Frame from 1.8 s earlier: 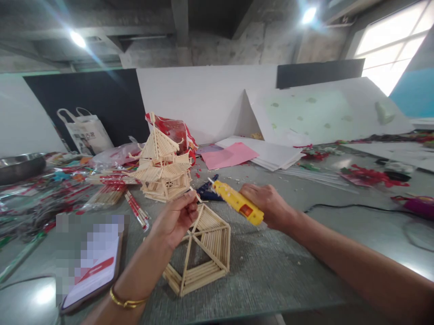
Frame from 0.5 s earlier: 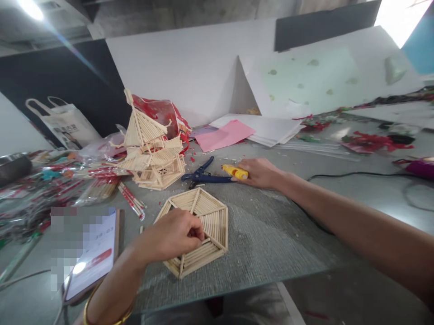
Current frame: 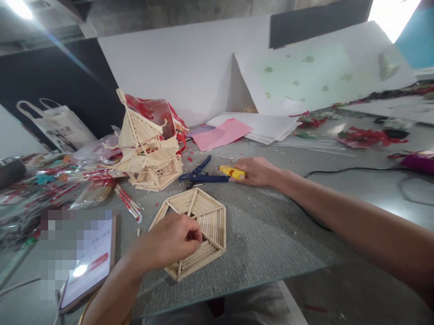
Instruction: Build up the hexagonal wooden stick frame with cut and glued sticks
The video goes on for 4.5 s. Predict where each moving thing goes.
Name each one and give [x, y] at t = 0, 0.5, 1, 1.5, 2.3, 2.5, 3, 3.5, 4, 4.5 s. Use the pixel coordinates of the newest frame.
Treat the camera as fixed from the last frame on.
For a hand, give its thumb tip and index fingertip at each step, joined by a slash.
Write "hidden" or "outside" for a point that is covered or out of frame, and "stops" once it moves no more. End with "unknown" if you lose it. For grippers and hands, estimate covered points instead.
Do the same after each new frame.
right hand: [232, 180]/[238, 175] [232, 182]/[238, 176] [232, 182]/[238, 176] [232, 182]/[239, 177] [238, 181]/[240, 177] [239, 181]/[239, 177] [239, 183]/[238, 176] [242, 186]/[239, 179] stops

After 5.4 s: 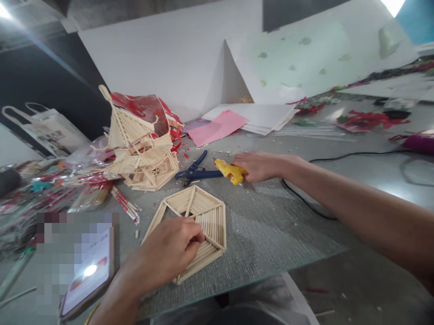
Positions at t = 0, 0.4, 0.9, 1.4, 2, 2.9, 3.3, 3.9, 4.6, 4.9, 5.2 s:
yellow hot glue gun: [231, 171] [230, 171] [231, 172] [231, 172] [230, 172] [234, 171] [238, 167] [248, 166] [240, 158] [250, 157] [265, 156]
short wooden stick: hidden hidden hidden hidden hidden hidden hidden hidden [170, 179] [180, 183] [174, 184]
left hand: [194, 241]/[200, 250] [195, 240]/[200, 251] [195, 239]/[202, 248] [194, 240]/[201, 249] [193, 238]/[200, 248] [187, 219]/[190, 224] [169, 196]/[170, 197] [200, 177]/[198, 175] [171, 174]/[170, 173] [178, 185]/[179, 181] [176, 181]/[176, 181]
right hand: [243, 179]/[238, 174] [244, 179]/[236, 174] [245, 180]/[236, 174] [245, 180]/[236, 173] [245, 179]/[236, 173] [245, 179]/[236, 172] [245, 176]/[236, 170] [243, 175]/[236, 170] [237, 163]/[230, 151] [209, 178]/[193, 156] [208, 176]/[193, 160]

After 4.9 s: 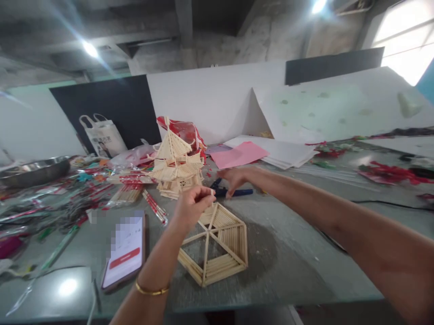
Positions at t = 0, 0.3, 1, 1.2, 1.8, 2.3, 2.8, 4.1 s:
yellow hot glue gun: [279, 184] [290, 184] stops
dark blue hand cutter: [222, 190] [220, 186] [218, 181] [216, 174] [230, 165] [230, 156] [244, 162] [216, 184]
short wooden stick: [212, 195] [207, 195] [199, 189] [197, 188] [214, 193] [213, 185] [208, 175] [195, 172]
left hand: [211, 196]/[210, 193] [209, 193]/[208, 193] [201, 188]/[200, 187] [199, 188]/[197, 188] [215, 190]/[210, 192] [216, 181]/[211, 185] [209, 175]/[205, 180] [196, 177]/[190, 176]
right hand: [228, 198]/[215, 175] [227, 195]/[214, 179] [229, 186]/[225, 184] [227, 180]/[227, 177] [227, 175]/[226, 178] [229, 160]/[224, 165] [234, 173]/[233, 176] [224, 198]/[226, 201]

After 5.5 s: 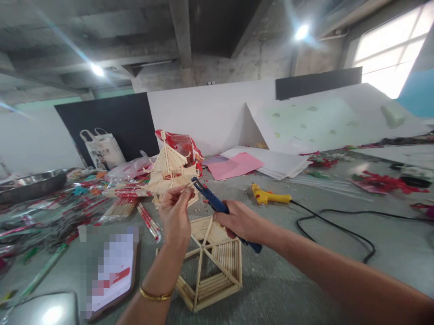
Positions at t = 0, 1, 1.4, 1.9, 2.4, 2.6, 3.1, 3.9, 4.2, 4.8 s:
left hand: [190, 190]/[185, 189] [197, 185]/[195, 186] [195, 184]/[192, 185] [193, 183]/[192, 186] [195, 184]/[193, 187] stops
right hand: [219, 217]/[223, 224] [219, 210]/[229, 223] [214, 206]/[227, 216] [217, 210]/[223, 217] [217, 211]/[225, 220] [217, 209]/[225, 218] [218, 210]/[226, 218] [219, 212]/[225, 222] [218, 212]/[225, 223] [216, 208]/[227, 221]

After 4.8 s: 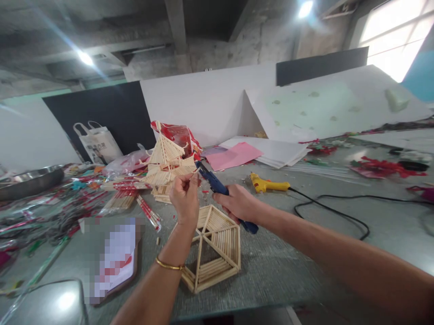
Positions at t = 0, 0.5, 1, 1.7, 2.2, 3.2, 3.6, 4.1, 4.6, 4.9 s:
dark blue hand cutter: [219, 188] [217, 188] [214, 178] stops
short wooden stick: [195, 172] [193, 172] [182, 176] [210, 188] [213, 187] [200, 187] [201, 190] [210, 193] [226, 196] [221, 194]
left hand: [196, 175]/[194, 177] [194, 175]/[192, 177] [183, 175]/[180, 177] [210, 188]/[205, 184] [214, 191]/[213, 185] [197, 183]/[197, 186] [200, 184]/[201, 184] [211, 188]/[214, 190] [232, 201]/[229, 202] [228, 203]/[227, 205]
right hand: [215, 197]/[226, 209] [211, 198]/[223, 209] [213, 186]/[221, 186] [216, 185]/[215, 190] [217, 186]/[222, 196] [232, 181]/[219, 177] [228, 189]/[219, 182] [231, 177]/[234, 185] [225, 178]/[227, 193] [220, 185]/[223, 196]

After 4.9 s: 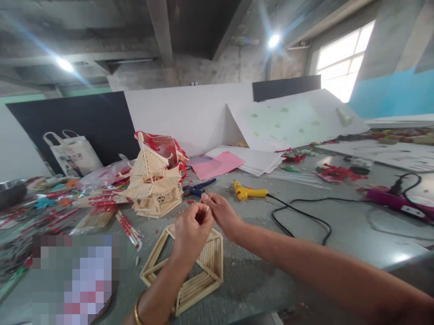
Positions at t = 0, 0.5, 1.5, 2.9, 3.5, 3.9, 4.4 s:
short wooden stick: [202, 204] [203, 204] [193, 202] [196, 264] [196, 267] stops
left hand: [208, 212]/[209, 214] [207, 208]/[205, 209] [196, 202]/[193, 188] [196, 269]/[197, 267] [195, 272]/[194, 271] stops
right hand: [201, 194]/[205, 206] [207, 188]/[204, 197] [208, 188]/[204, 195] [205, 194]/[205, 199] [204, 196]/[205, 203] [204, 197]/[205, 205] [227, 178]/[231, 180]

